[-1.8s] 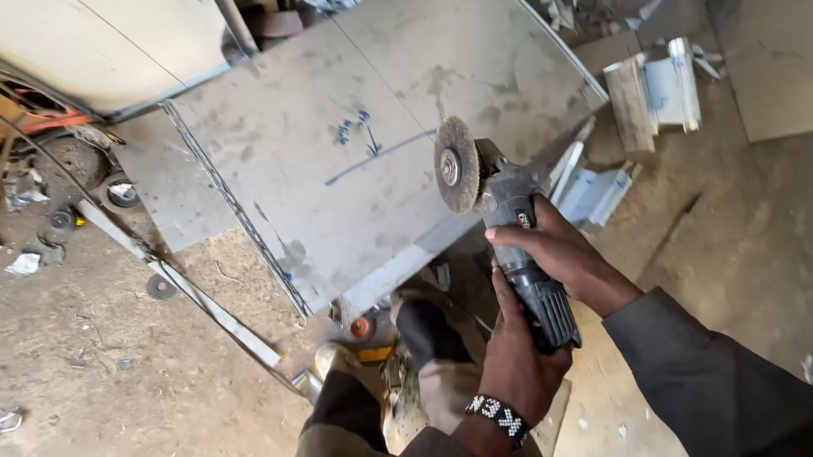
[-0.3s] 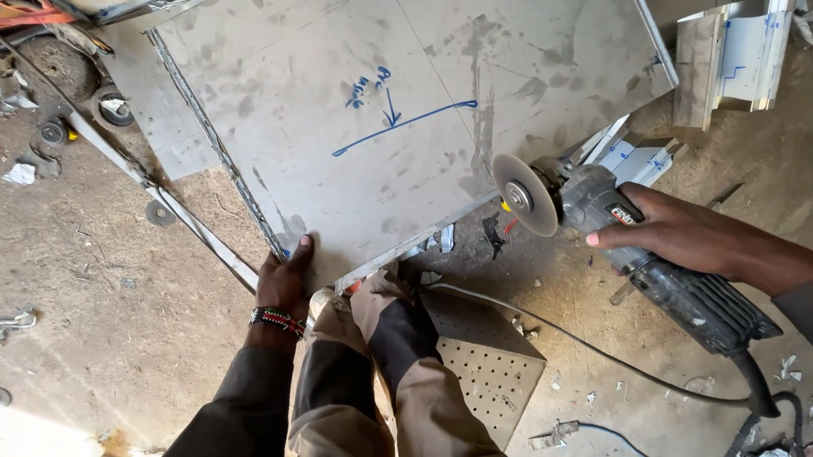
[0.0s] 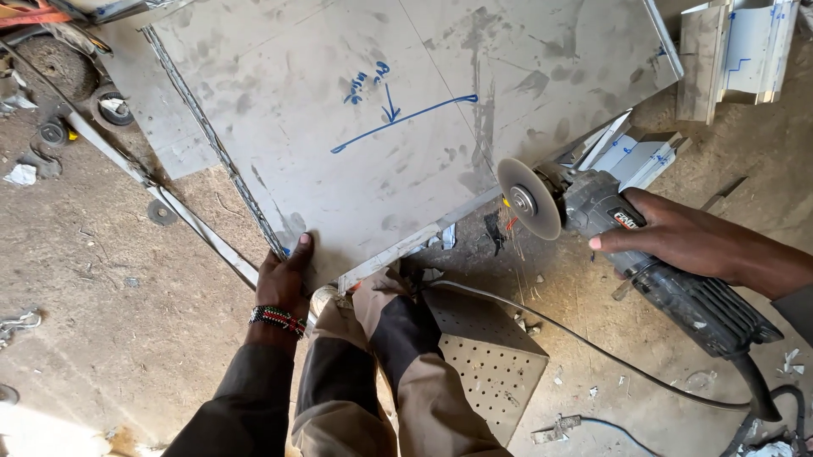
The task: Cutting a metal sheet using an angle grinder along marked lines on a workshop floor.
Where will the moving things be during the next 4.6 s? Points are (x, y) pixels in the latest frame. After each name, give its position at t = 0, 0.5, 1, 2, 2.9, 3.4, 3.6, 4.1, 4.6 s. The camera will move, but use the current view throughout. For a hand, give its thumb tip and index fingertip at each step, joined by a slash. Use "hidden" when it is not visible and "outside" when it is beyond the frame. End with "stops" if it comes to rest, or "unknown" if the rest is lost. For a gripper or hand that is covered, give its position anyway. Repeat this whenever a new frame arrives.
corded angle grinder: (635, 251) (632, 252) (627, 252) (624, 233) (614, 219) (606, 211) (621, 237) (615, 232) (639, 234)
left hand: (307, 234)/(295, 258) (306, 238)/(296, 256) (308, 238)/(297, 258) (312, 236)/(305, 258) (316, 240)/(309, 255) (316, 243)/(313, 266) (319, 245)/(311, 270) (321, 253)/(315, 279) (320, 251)/(316, 267)
right hand: (593, 241)/(605, 201) (589, 240)/(596, 232) (585, 239)/(591, 217) (577, 224)/(585, 198) (568, 210)/(576, 186) (563, 204)/(605, 155) (576, 231)/(615, 176) (570, 226)/(573, 199) (594, 221)/(584, 208)

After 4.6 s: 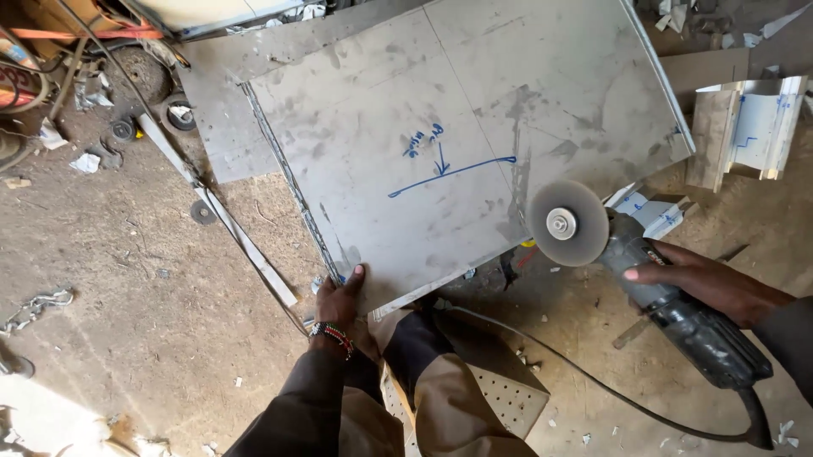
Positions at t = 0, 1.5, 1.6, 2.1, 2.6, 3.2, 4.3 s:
corded angle grinder: (652, 286) (643, 262) (640, 260) (632, 271) (632, 268) (623, 261) (614, 256)
left hand: (364, 264)/(354, 278) (367, 284)/(360, 271) (368, 284)/(361, 271) (353, 269)/(357, 282) (348, 263)/(348, 284) (352, 268)/(356, 287) (362, 315)/(355, 270)
right hand: (615, 270)/(604, 256) (601, 253)/(622, 204) (598, 253)/(619, 203) (592, 261)/(618, 215) (591, 256)/(616, 211) (587, 253)/(612, 205) (574, 247)/(608, 204)

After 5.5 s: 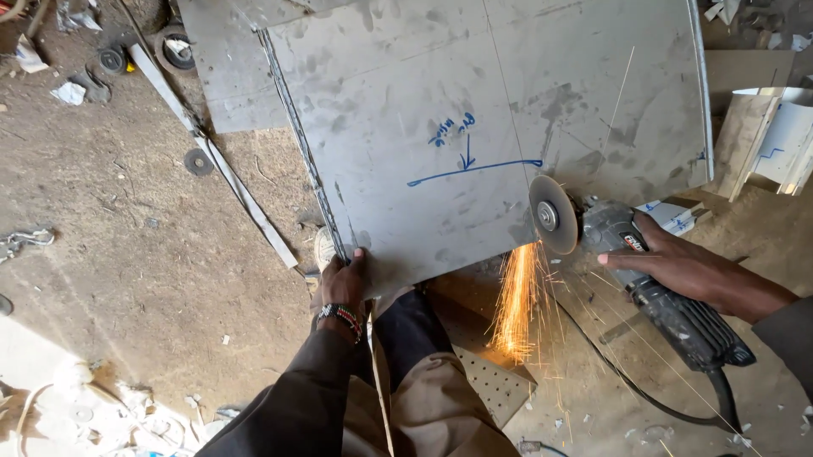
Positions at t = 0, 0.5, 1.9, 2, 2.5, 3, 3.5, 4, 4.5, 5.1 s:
corded angle grinder: (638, 270) (637, 252) (625, 257) (626, 251) (622, 248) (622, 233) (623, 227) (617, 231) (615, 213) (613, 227)
left hand: (359, 248)/(355, 264) (359, 252)/(359, 268) (359, 244)/(351, 258) (356, 246)/(348, 266) (361, 250)/(357, 261) (357, 248)/(358, 267) (358, 249)/(356, 267) (365, 238)/(358, 259) (369, 240)/(357, 247) (365, 241)/(357, 248)
right hand: (599, 257)/(638, 209) (598, 238)/(641, 191) (587, 241)/(632, 196) (589, 237)/(632, 191) (586, 232)/(632, 187) (586, 221)/(632, 172) (586, 217)/(632, 168) (580, 218)/(621, 171) (578, 202)/(621, 156) (574, 214)/(609, 170)

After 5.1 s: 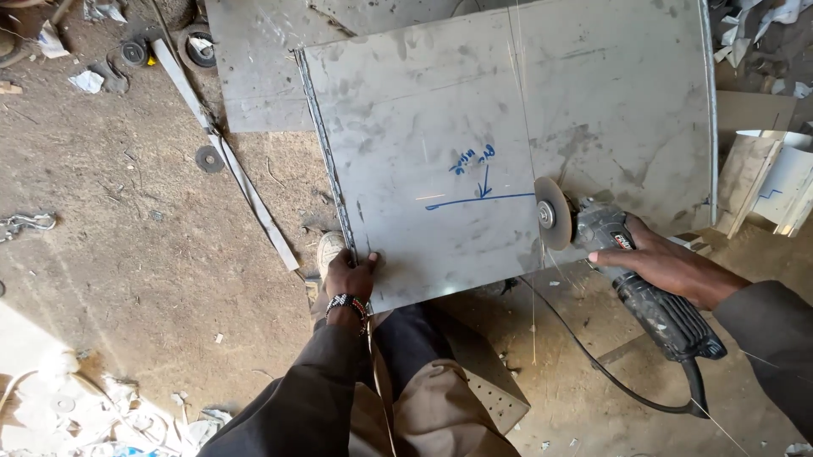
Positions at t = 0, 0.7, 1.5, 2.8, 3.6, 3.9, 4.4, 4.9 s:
corded angle grinder: (628, 267) (626, 249) (625, 246) (621, 231) (615, 205) (620, 232) (619, 208) (619, 230)
left hand: (376, 255)/(367, 261) (375, 258)/(365, 269) (373, 255)/(363, 266) (375, 258)/(365, 261) (377, 259)/(368, 265) (377, 259)/(364, 261) (377, 260)/(368, 266) (391, 231)/(352, 229)
right hand: (592, 252)/(626, 210) (591, 238)/(636, 194) (590, 232)/(637, 191) (587, 221)/(635, 177) (583, 196)/(620, 159) (586, 220)/(634, 179) (585, 200)/(636, 157) (588, 224)/(633, 184)

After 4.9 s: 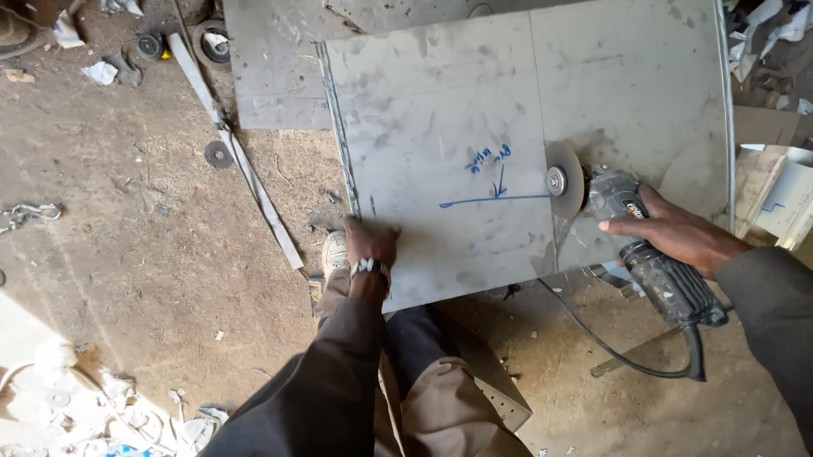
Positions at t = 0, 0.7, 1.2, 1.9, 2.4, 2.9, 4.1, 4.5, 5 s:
corded angle grinder: (634, 232) (660, 219) (642, 210) (631, 216) (631, 201) (628, 208) (625, 189) (621, 184) (633, 180)
metal sheet with blue markings: (521, 149) (511, 154) (511, 158) stops
left hand: (401, 229)/(361, 226) (404, 203)/(359, 200) (399, 212)/(365, 213) (401, 213)/(365, 209) (402, 215)/(367, 217) stops
right hand: (604, 224)/(648, 188) (628, 204)/(663, 154) (613, 197)/(647, 160) (598, 199)/(634, 171) (602, 184)/(635, 151) (597, 194)/(635, 160) (593, 173)/(638, 142) (591, 174)/(630, 133) (603, 168)/(648, 131)

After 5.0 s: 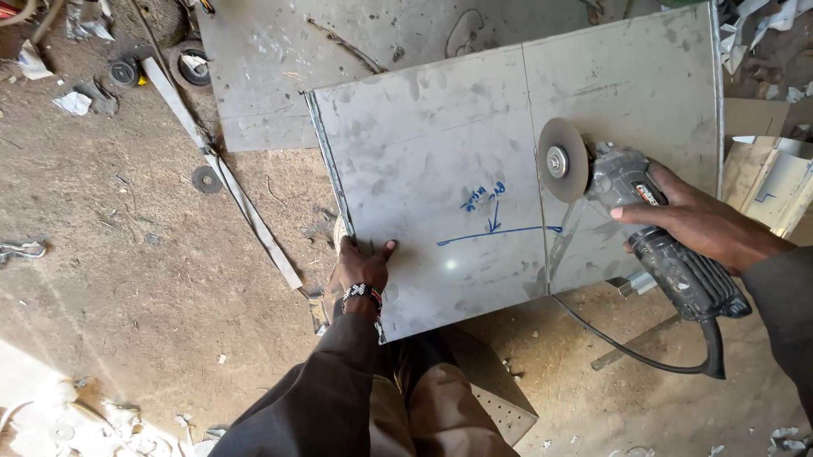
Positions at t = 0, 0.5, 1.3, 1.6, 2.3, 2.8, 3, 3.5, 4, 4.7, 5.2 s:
corded angle grinder: (643, 218) (634, 215) (631, 220) (628, 218) (626, 211) (626, 197) (624, 188) (625, 171) (621, 193) (641, 184) (628, 194)
right hand: (613, 210)/(655, 163) (605, 207)/(648, 159) (599, 208)/(639, 164) (601, 207)/(644, 166) (597, 198)/(640, 157) (594, 185)/(631, 135) (593, 176)/(641, 134) (597, 163)/(644, 119) (591, 184)/(641, 139) (612, 177)/(660, 125) (601, 184)/(643, 132)

